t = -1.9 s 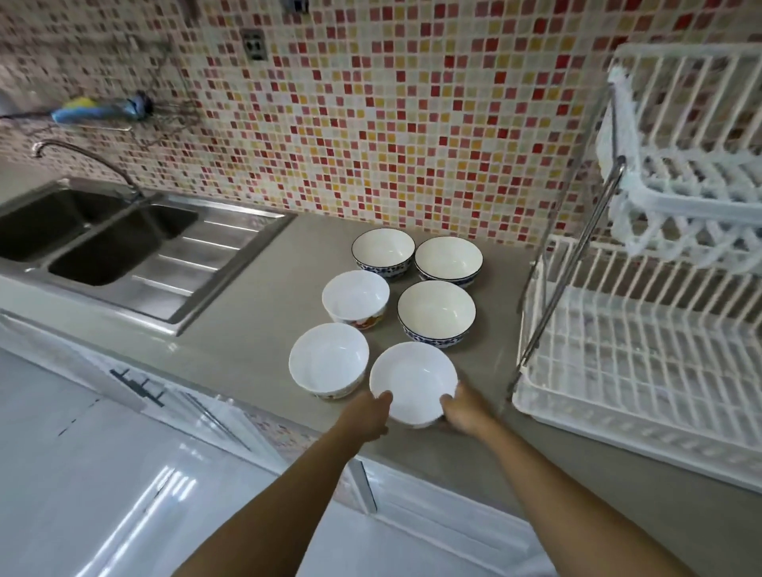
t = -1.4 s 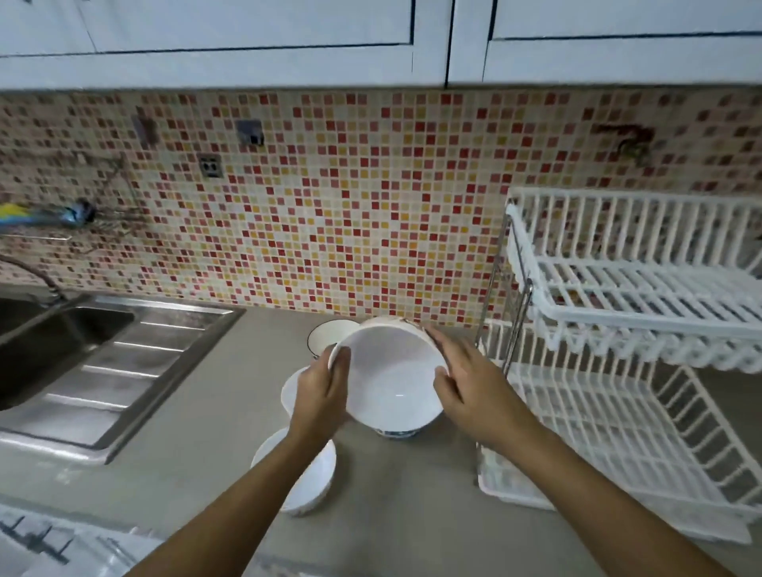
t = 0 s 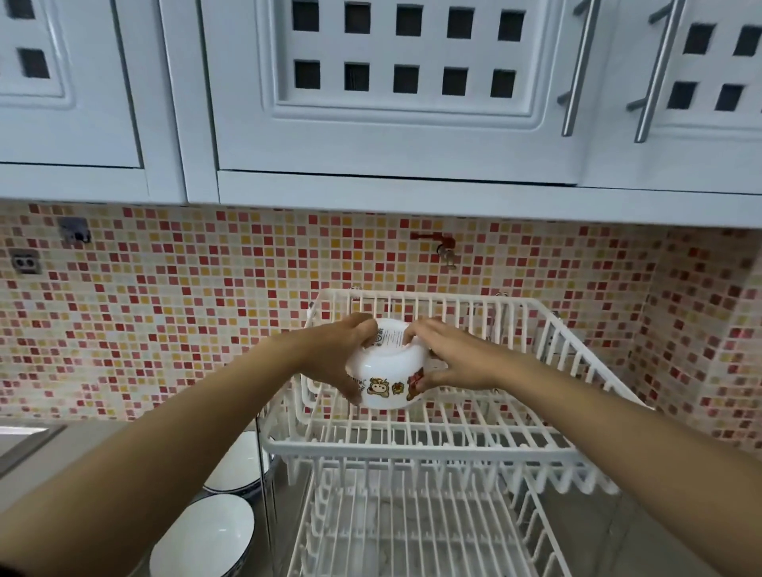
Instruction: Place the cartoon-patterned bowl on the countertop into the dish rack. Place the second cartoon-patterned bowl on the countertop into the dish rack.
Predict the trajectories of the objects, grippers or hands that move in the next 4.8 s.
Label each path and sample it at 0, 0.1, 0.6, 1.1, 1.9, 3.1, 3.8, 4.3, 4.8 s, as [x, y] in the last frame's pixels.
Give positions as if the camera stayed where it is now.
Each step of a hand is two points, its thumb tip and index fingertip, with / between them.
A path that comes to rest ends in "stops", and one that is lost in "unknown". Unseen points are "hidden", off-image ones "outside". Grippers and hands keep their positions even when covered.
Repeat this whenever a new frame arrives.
white bowl with cartoon bear: outside outside outside outside outside [224, 243] [396, 300] [388, 341] [388, 360]
left hand: [362, 402]/[376, 340] [361, 404]/[375, 345] [373, 366]/[380, 313] [99, 315]/[111, 302] outside [163, 237]/[158, 200] [368, 333]/[376, 265] [370, 384]/[378, 318] [366, 389]/[375, 334]
right hand: [411, 386]/[402, 343] [411, 387]/[402, 344] [415, 384]/[405, 317] [126, 314]/[158, 281] outside [303, 248]/[305, 187] [410, 327]/[423, 271] [408, 377]/[407, 300] [413, 391]/[405, 314]

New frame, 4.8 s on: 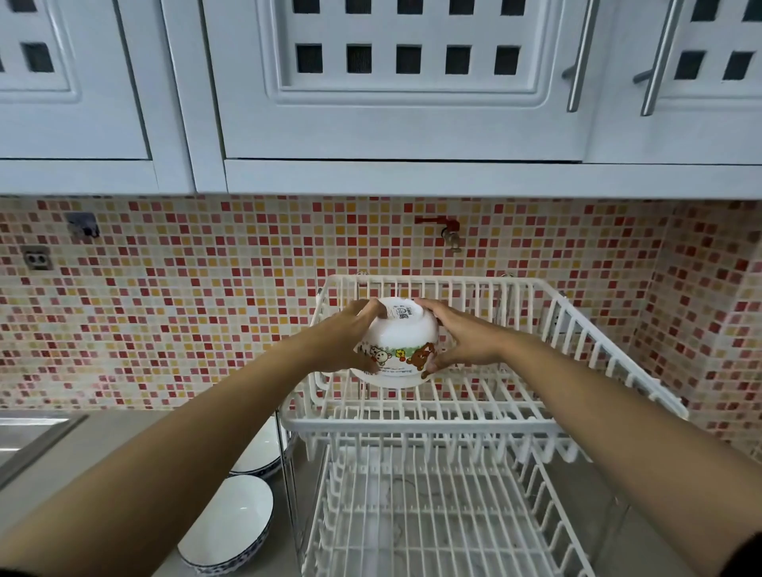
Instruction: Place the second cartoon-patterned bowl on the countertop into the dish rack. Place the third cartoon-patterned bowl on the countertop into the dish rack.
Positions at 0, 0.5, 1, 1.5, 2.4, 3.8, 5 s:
white bowl with cartoon bear: [123, 528] [123, 528] [123, 528] [123, 528] [91, 436] [397, 320] [401, 359]
left hand: [377, 370]/[384, 317] [365, 314]/[363, 271] [123, 333]/[118, 317] [53, 511]/[37, 505] [40, 466]/[59, 461] [384, 351]/[383, 273] [336, 312]/[337, 266]
right hand: [423, 370]/[412, 297] [431, 336]/[398, 269] [181, 331]/[186, 294] [145, 485]/[174, 467] [112, 401]/[141, 393] [435, 365]/[404, 287] [381, 304]/[391, 254]

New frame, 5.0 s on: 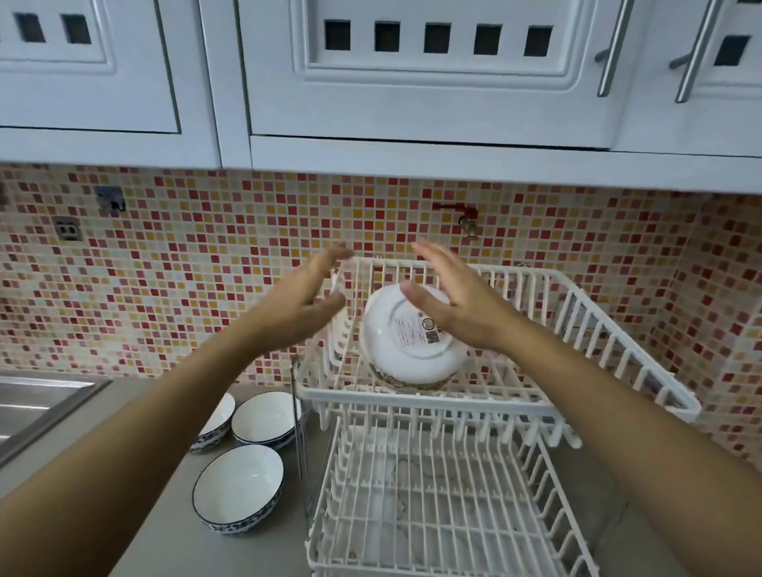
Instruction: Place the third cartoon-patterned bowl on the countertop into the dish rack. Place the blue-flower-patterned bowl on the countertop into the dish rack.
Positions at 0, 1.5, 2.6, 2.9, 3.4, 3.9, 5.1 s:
blue-flower-patterned bowl: [238, 488] [219, 472] [292, 187] [463, 184] [588, 229] [567, 286] [536, 339]
left hand: [354, 289]/[357, 245] [170, 476]/[185, 464] [233, 184]/[243, 161] [356, 145]/[430, 161] [595, 244]/[566, 170] [560, 312]/[536, 262] [530, 366]/[509, 285]
right hand: [399, 282]/[410, 235] [249, 484]/[257, 472] [370, 188]/[364, 154] [545, 188]/[536, 150] [616, 271]/[619, 194] [579, 340]/[565, 244] [566, 384]/[531, 292]

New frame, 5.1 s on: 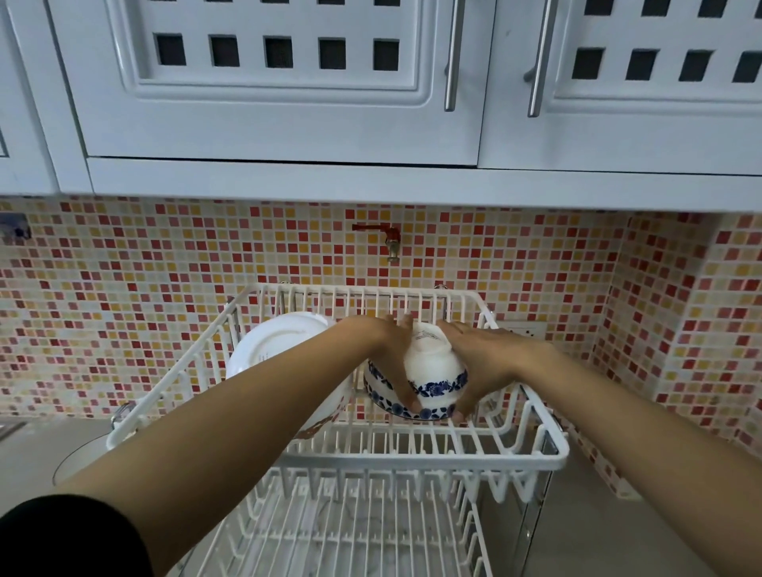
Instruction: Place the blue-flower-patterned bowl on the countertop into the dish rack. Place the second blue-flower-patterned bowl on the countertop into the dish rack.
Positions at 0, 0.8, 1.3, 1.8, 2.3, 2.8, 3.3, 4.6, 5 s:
blue-flower-patterned bowl: [421, 372] [397, 388] stops
blue-flower-patterned bowl: [107, 465] [107, 465] [107, 465] [107, 465] [106, 464] [77, 443] [61, 381] [359, 256] [433, 317]
left hand: [418, 402]/[411, 311] [108, 282]/[109, 300] outside [47, 473]/[31, 487] [71, 497]/[77, 489] [25, 472]/[44, 455] outside/[13, 365] [298, 288]/[312, 213] [418, 340]/[417, 280]
right hand: [458, 420]/[433, 318] [139, 291]/[174, 285] [58, 406]/[108, 399] [184, 460]/[203, 483] [176, 488]/[185, 492] [124, 456]/[127, 493] [79, 402]/[94, 362] [374, 330]/[382, 193] [446, 360]/[462, 270]

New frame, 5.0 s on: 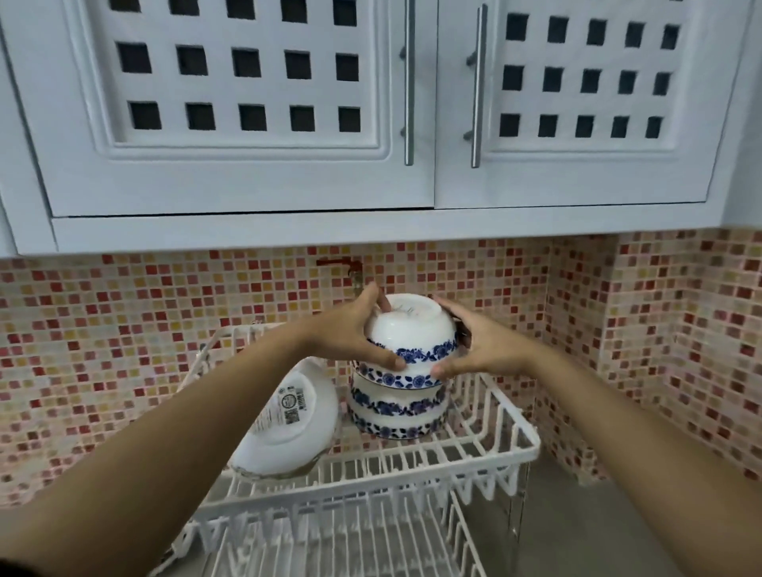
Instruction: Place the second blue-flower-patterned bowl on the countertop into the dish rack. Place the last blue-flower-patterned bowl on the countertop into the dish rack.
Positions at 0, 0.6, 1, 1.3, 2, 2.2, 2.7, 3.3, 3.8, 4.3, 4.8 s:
blue-flower-patterned bowl: [407, 340] [403, 373] [401, 379] [393, 374] stops
bowl with dark blue floral bands: [145, 538] [145, 538] [145, 538] [145, 538] [145, 538] [145, 538] [145, 538] [125, 530] outside [38, 319] [388, 315]
left hand: [401, 363]/[392, 308] [400, 395]/[396, 340] [403, 393]/[395, 337] [341, 299]/[338, 293] outside outside [80, 552]/[69, 560] [66, 552]/[81, 539] outside outside [363, 368]/[355, 281]
right hand: [427, 378]/[429, 296] [427, 405]/[411, 329] [431, 407]/[413, 332] [377, 351]/[359, 299] [66, 383]/[91, 362] [84, 442]/[124, 418] [148, 528]/[181, 541] [145, 554]/[150, 540] [33, 420]/[38, 374] [111, 329]/[77, 249] [425, 323]/[417, 240]

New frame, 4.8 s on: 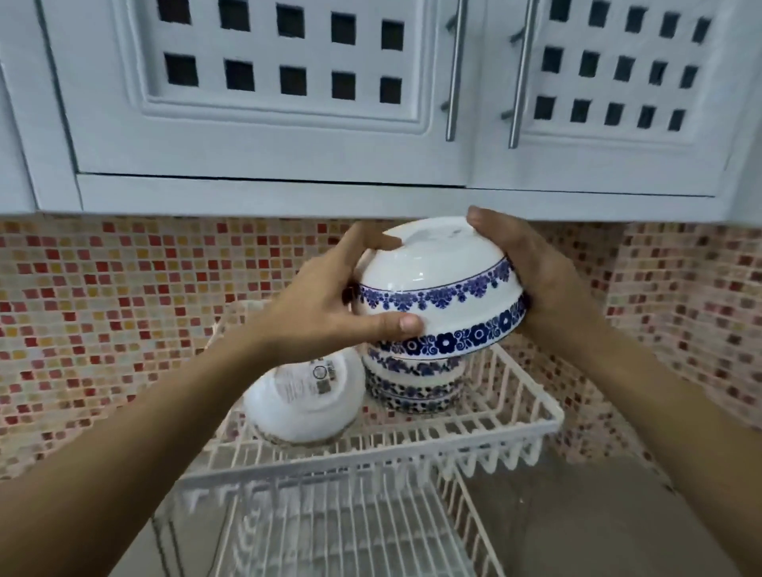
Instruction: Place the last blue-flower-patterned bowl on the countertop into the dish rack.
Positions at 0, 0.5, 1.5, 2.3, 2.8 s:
white bowl with cartoon bear: [305, 396] [305, 396] [305, 396] [318, 384] [319, 379]
bowl with dark blue floral bands: [438, 288] [461, 356] [447, 369] [433, 368] [432, 368]
left hand: [432, 334]/[416, 252] [471, 415]/[455, 330] [455, 429]/[435, 305] [343, 426]/[338, 323] [346, 404]/[335, 310]
right hand: [474, 298]/[474, 214] [494, 420]/[472, 301] [476, 427]/[460, 308] [465, 424]/[438, 301] [465, 425]/[438, 300]

